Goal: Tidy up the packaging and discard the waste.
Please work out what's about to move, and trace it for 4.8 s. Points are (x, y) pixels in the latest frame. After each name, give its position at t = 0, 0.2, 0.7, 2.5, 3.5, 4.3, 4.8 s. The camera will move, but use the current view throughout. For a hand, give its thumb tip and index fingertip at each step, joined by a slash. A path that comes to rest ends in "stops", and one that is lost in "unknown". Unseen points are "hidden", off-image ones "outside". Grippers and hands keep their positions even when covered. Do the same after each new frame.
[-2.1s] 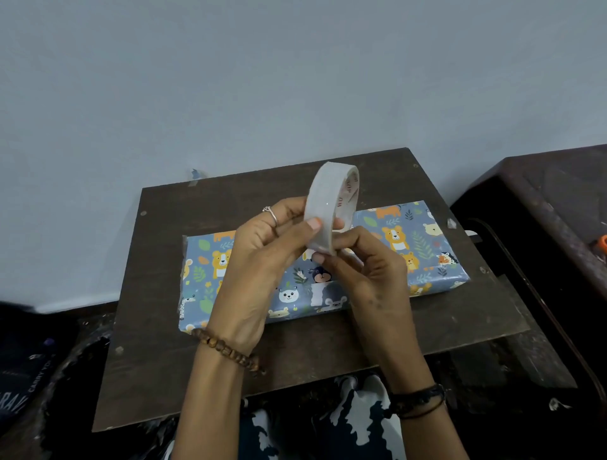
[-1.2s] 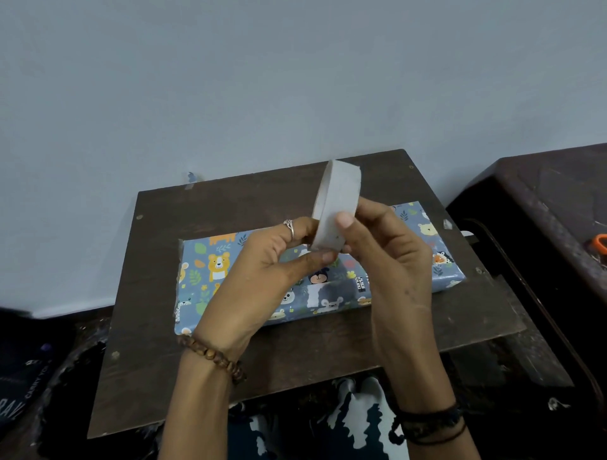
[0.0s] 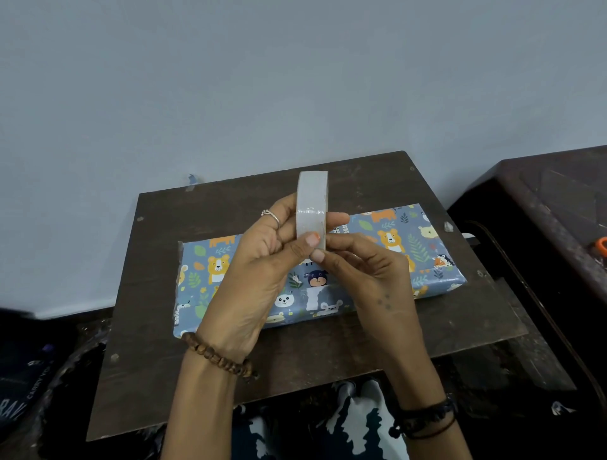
roll of clear tape: (312, 209) (314, 208) (322, 202) (581, 204) stops
gift box in blue animal-print paper: (319, 271) (319, 271) (319, 271) (319, 271) (319, 271) (269, 279) (260, 287)
white birthday card with gold balloons: hidden hidden hidden outside (349, 253) (298, 267) (301, 255)
left hand: (326, 229)/(332, 192) (320, 228)/(332, 198) (328, 251)/(340, 201) outside (347, 267)/(320, 264) (301, 290)/(281, 251) (310, 278)/(284, 249)
right hand: (312, 254)/(306, 241) (312, 255)/(308, 241) (321, 249)/(319, 231) outside (445, 286)/(466, 255) (385, 274)/(403, 249) (415, 263)/(413, 242)

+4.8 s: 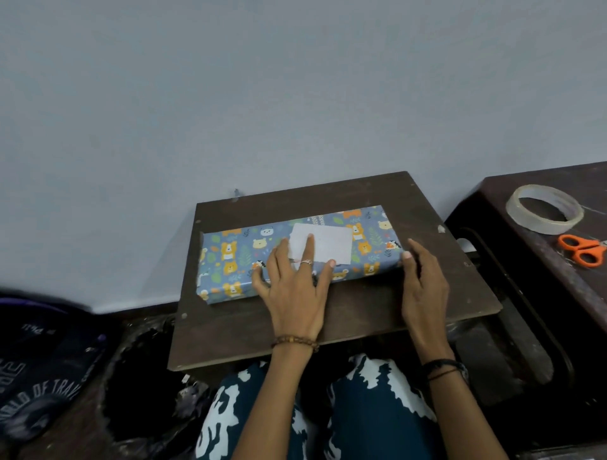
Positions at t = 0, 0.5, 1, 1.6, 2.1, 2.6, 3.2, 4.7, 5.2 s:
small piece of clear tape: (441, 229) (441, 229) (441, 229) (444, 241) (371, 254) (346, 259) (339, 262) stops
left hand: (327, 260)/(308, 242) (323, 255)/(293, 245) (324, 257)/(303, 241) (326, 257)/(304, 242) (355, 256)/(355, 251) (343, 262)/(344, 254) (335, 258)/(340, 256) (342, 264)/(341, 259) (339, 262)/(339, 262)
right hand: (407, 251)/(407, 237) (410, 255)/(413, 241) (412, 241)/(422, 229) (450, 245)/(456, 229) (369, 256)/(391, 242) (347, 263)/(361, 240) (339, 266)/(355, 238) (348, 259)/(367, 226) (343, 264)/(357, 223)

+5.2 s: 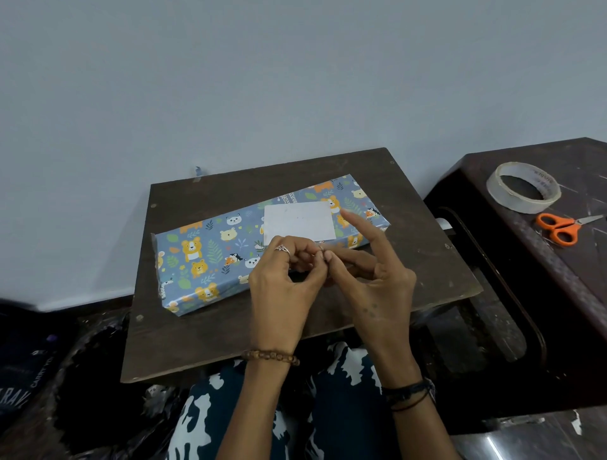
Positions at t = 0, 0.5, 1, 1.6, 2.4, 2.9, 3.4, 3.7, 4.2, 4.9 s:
small piece of clear tape: (322, 249) (325, 248) (322, 253) (320, 257) (328, 256) (329, 258) (321, 263) (325, 264) (327, 261) (301, 225)
left hand: (320, 251)/(321, 250) (317, 251)/(327, 250) (318, 251)/(317, 252) (322, 260)/(326, 259) (324, 256)/(312, 258) (323, 262)/(311, 261) (319, 275)/(317, 266) (320, 271)/(325, 271) (331, 274)/(316, 267) (289, 221)/(284, 205)
right hand: (325, 253)/(342, 206) (336, 246)/(363, 211) (323, 256)/(342, 212) (320, 256)/(343, 217) (329, 256)/(337, 221) (330, 255)/(339, 220) (326, 259)/(342, 220) (332, 257)/(348, 219) (335, 253)/(350, 217) (308, 218)/(332, 184)

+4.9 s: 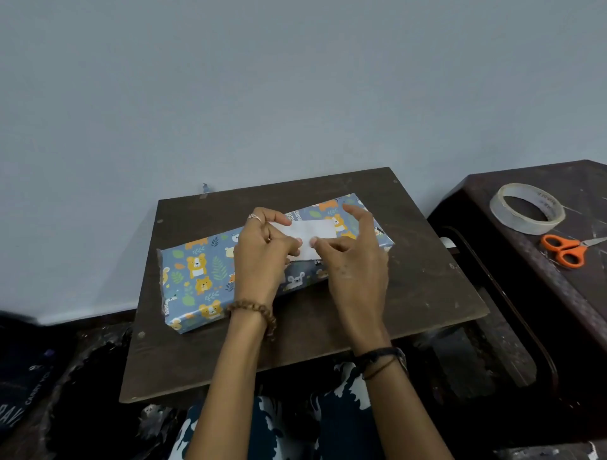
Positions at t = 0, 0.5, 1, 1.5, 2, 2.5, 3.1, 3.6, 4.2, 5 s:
white birthday card with gold balloons: (305, 239) (305, 239) (305, 239) (294, 240) (297, 240) (297, 240) (298, 232) (303, 215) (261, 232) (278, 238)
small piece of clear tape: (306, 243) (299, 233) hidden hidden hidden hidden hidden hidden hidden hidden
left hand: (294, 238)/(289, 222) (291, 228)/(281, 214) (294, 229)/(274, 217) (264, 231)/(261, 211) (264, 217)/(259, 211) (275, 218)/(270, 205) (262, 214)/(270, 207) (309, 203)/(293, 196) (260, 235)/(244, 220) (273, 238)/(247, 225)
right hand: (313, 235)/(337, 203) (312, 229)/(348, 174) (300, 234)/(322, 195) (307, 237)/(310, 205) (298, 228)/(320, 205) (299, 230)/(321, 203) (303, 228)/(326, 206) (294, 219)/(329, 188) (315, 207)/(316, 200) (298, 226)/(312, 193)

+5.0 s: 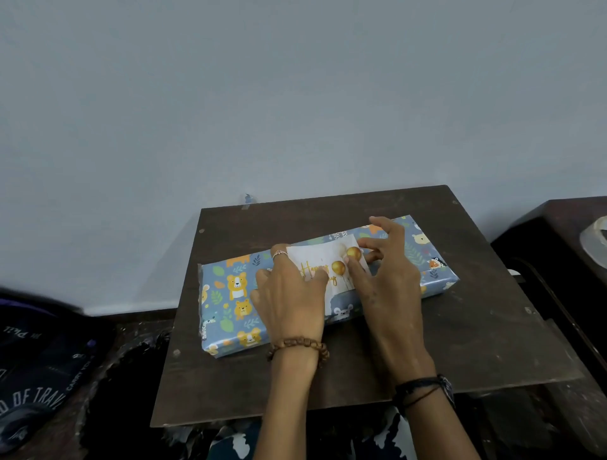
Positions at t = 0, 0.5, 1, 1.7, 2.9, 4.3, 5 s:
gift box in blue animal-print paper: (325, 285) (325, 285) (325, 285) (320, 276) (340, 320) (343, 245) (342, 278)
left hand: (319, 262)/(292, 244) (313, 263)/(311, 250) (316, 281)/(311, 260) (263, 300)/(207, 283) (213, 311)/(209, 316) (248, 241)/(244, 234) (282, 236)/(265, 216)
right hand: (348, 251)/(367, 215) (356, 276)/(330, 266) (359, 282)/(336, 267) (411, 268)/(462, 242) (465, 289)/(488, 275) (434, 230)/(447, 224) (275, 201)/(272, 195)

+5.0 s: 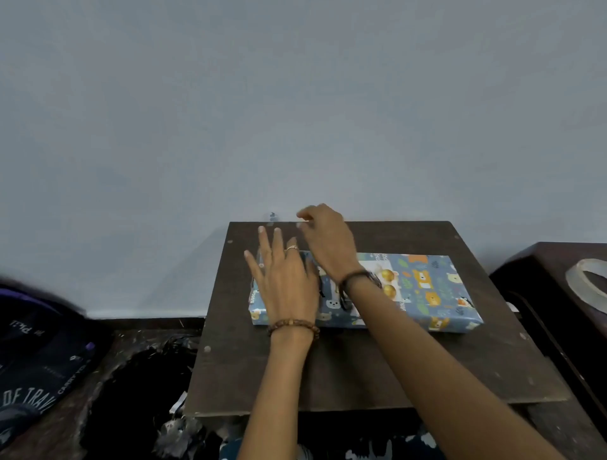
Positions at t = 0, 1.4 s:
scrap of clear tape: (272, 218) (328, 251)
left hand: (307, 251)/(292, 233) (321, 254)/(321, 254)
right hand: (303, 220)/(298, 215) (360, 249)/(348, 239)

